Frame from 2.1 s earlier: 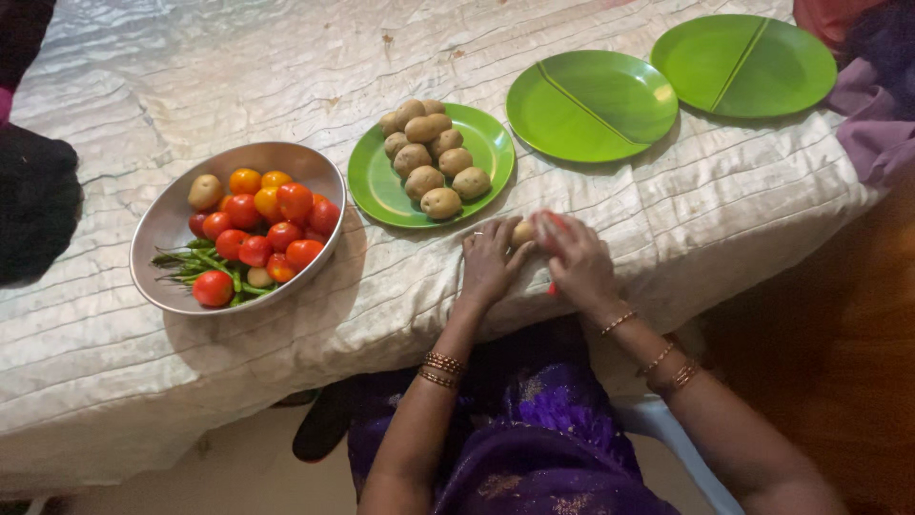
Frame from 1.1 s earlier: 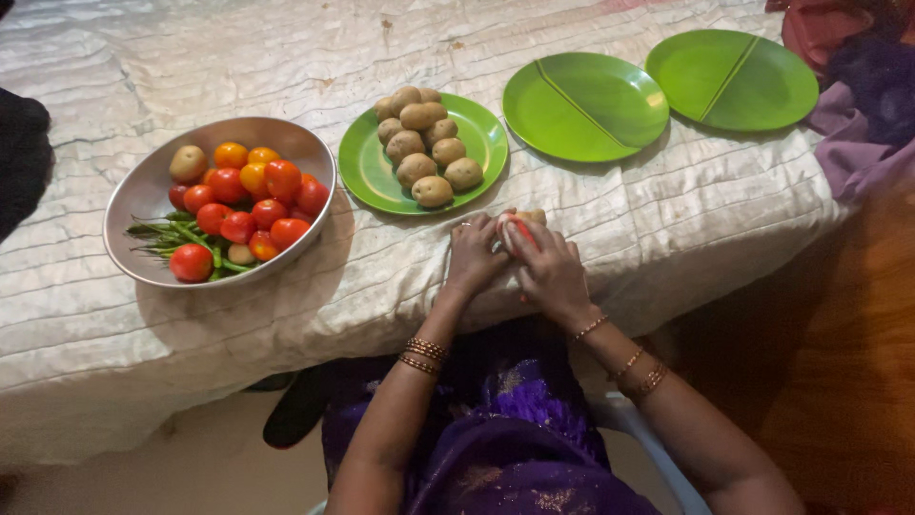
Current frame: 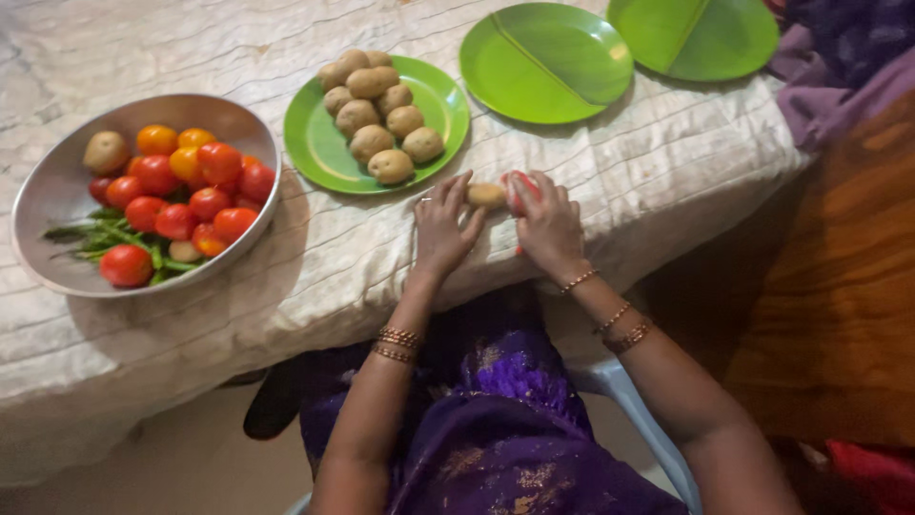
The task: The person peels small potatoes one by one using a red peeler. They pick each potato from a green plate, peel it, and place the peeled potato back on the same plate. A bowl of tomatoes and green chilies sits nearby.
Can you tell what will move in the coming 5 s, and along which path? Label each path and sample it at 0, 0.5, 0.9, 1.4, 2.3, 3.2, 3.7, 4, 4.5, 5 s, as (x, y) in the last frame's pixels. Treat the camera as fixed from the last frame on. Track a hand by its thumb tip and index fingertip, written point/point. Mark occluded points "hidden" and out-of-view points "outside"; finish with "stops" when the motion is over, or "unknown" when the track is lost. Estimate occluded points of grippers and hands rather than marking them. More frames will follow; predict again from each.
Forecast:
small brown potato: (486, 196) (499, 198) (485, 202) (476, 206) (493, 192) (495, 191) (490, 198) (479, 200) (485, 199) (505, 189)
red peeler: (520, 195) (480, 216) (520, 193) (497, 206) (485, 207) (485, 213) (523, 190) (498, 201) (517, 191) (488, 205)
left hand: (482, 218)/(468, 174) (485, 219)/(472, 185) (493, 221)/(473, 189) (491, 219)/(474, 188) (484, 219)/(474, 183) (487, 219)/(471, 178) (494, 220)/(477, 185) (481, 223)/(480, 180) (489, 219)/(473, 180) (482, 218)/(475, 196)
right hand: (525, 220)/(516, 177) (494, 247)/(468, 208) (526, 217)/(514, 175) (501, 239)/(480, 195) (494, 241)/(476, 197) (488, 242)/(469, 204) (527, 215)/(518, 174) (501, 229)/(492, 182) (523, 218)/(514, 174) (497, 237)/(473, 197)

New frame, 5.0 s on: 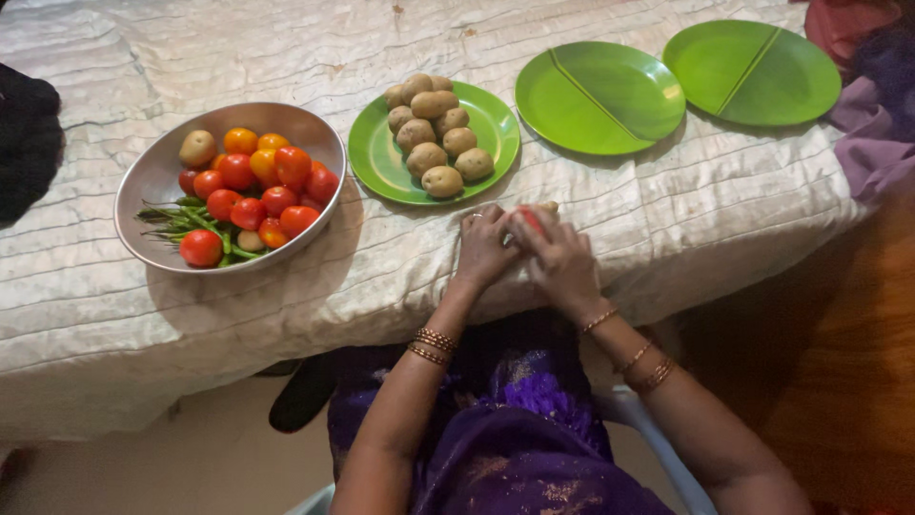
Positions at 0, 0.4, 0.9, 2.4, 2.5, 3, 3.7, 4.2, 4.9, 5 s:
small brown potato: (546, 212) (531, 220) (543, 216) (532, 224) (531, 223) (530, 223) (532, 223) (529, 221) (537, 226) (545, 212)
red peeler: (529, 225) (561, 214) (523, 228) (565, 212) (564, 210) (557, 214) (562, 214) (554, 217) (564, 216) (533, 229)
left hand: (521, 237)/(517, 216) (533, 236)/(523, 206) (528, 242)/(521, 211) (540, 246)/(522, 208) (539, 245)/(521, 209) (537, 247)/(521, 209) (537, 238)/(518, 213) (529, 239)/(525, 207) (545, 250)/(526, 208) (542, 246)/(524, 210)
right hand: (534, 256)/(516, 215) (561, 235)/(555, 198) (528, 264)/(509, 220) (567, 237)/(561, 197) (566, 236)/(560, 197) (554, 243)/(543, 197) (560, 243)/(551, 197) (551, 248)/(539, 199) (560, 245)/(554, 197) (542, 258)/(524, 214)

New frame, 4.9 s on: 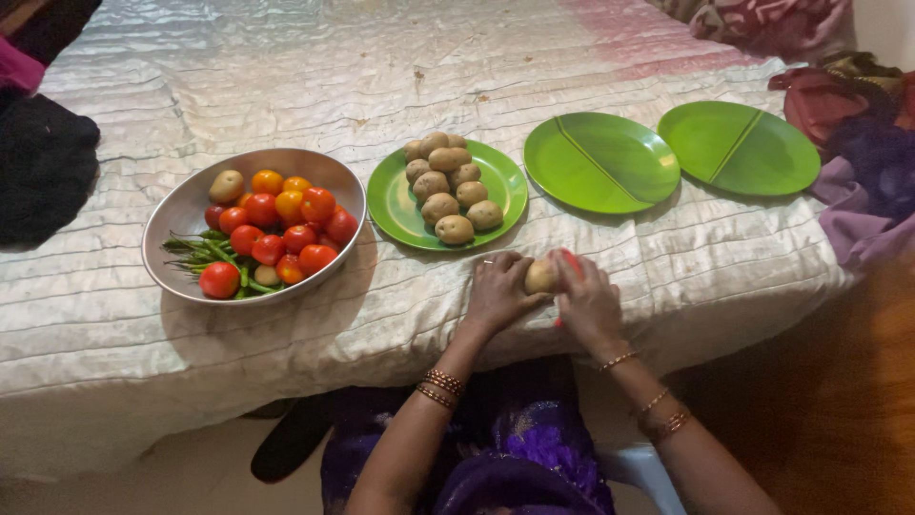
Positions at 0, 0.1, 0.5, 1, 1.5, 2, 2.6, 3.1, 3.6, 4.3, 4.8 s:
red peeler: (566, 267) (537, 278) (564, 266) (541, 277) (568, 268) (567, 268) (566, 268) (568, 269) (565, 270) (533, 287) (570, 269)
right hand: (562, 295)/(557, 249) (546, 307)/(529, 264) (564, 291)/(555, 252) (541, 303)/(528, 267) (569, 292)/(561, 253) (564, 295)/(561, 253) (565, 297)/(559, 254) (567, 295)/(563, 253) (567, 295)/(562, 255) (543, 311)/(524, 280) (573, 295)/(568, 258)

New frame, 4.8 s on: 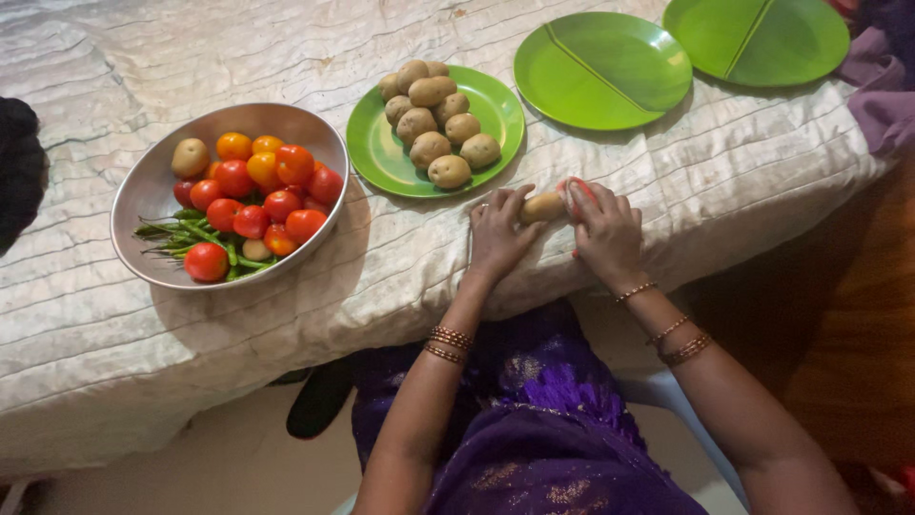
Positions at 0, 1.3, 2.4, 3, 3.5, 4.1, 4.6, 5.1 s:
small brown potato: (542, 207) (525, 219) (525, 219) (525, 219) (530, 211) (525, 213) (533, 205) (529, 217)
red peeler: (578, 197) (568, 208) (545, 196) (553, 199) (571, 196) (556, 196) (519, 213) (561, 197)
left hand: (543, 226)/(534, 189) (524, 237)/(500, 202) (422, 262)/(373, 236) (510, 240)/(484, 204) (529, 231)/(512, 194) (520, 227)/(517, 191) (518, 225)/(510, 203) (534, 229)/(514, 195)
right hand: (583, 225)/(575, 185) (562, 239)/(545, 202) (557, 223)/(545, 179) (556, 224)/(547, 184) (572, 211)/(575, 163) (562, 222)/(551, 180) (529, 241)/(506, 208) (563, 218)/(552, 183)

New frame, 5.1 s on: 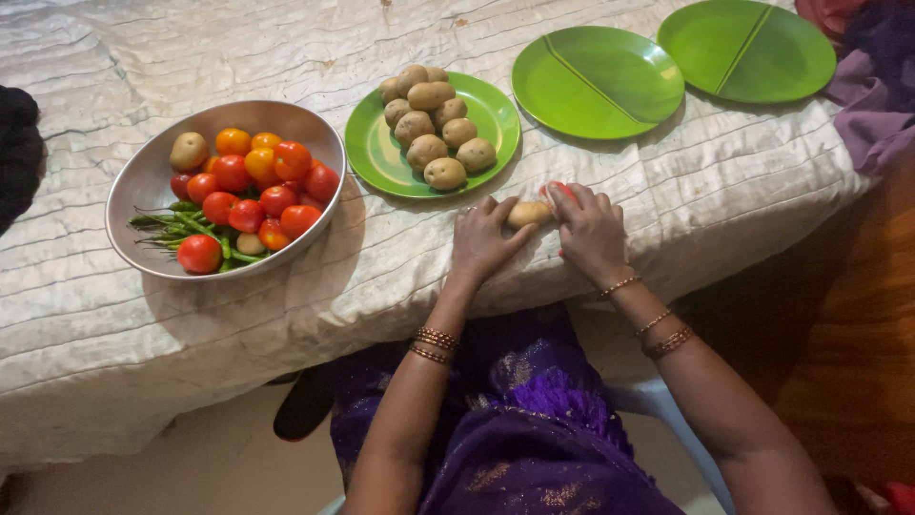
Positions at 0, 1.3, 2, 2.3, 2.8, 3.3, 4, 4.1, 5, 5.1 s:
right hand: (563, 220)/(552, 186) (567, 221)/(555, 187) (558, 223)/(550, 184) (548, 222)/(536, 183) (547, 210)/(539, 185) (553, 217)/(544, 188) (550, 221)/(549, 180) (545, 227)/(554, 181) (557, 222)/(549, 181) (557, 220)/(548, 180)

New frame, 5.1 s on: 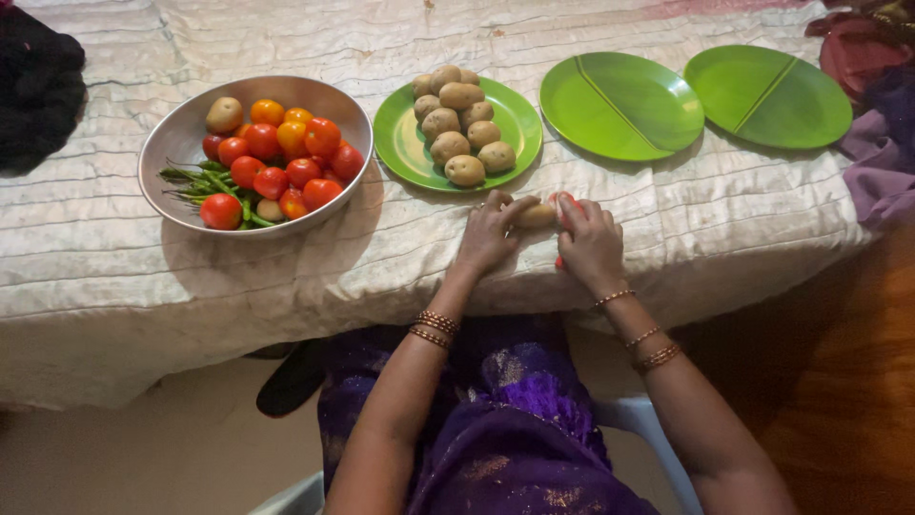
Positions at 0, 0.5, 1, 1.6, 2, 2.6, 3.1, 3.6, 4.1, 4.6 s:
red peeler: (565, 212) (549, 215) (563, 211) (532, 221) (568, 207) (545, 213) (570, 205) (567, 205) (548, 212) (569, 205)
right hand: (564, 234)/(561, 195) (544, 241)/(540, 198) (562, 235)/(559, 196) (526, 249)/(523, 214) (571, 230)/(568, 193) (541, 239)/(539, 198) (571, 230)/(566, 191) (570, 230)/(566, 190) (542, 235)/(540, 203) (570, 220)/(566, 189)

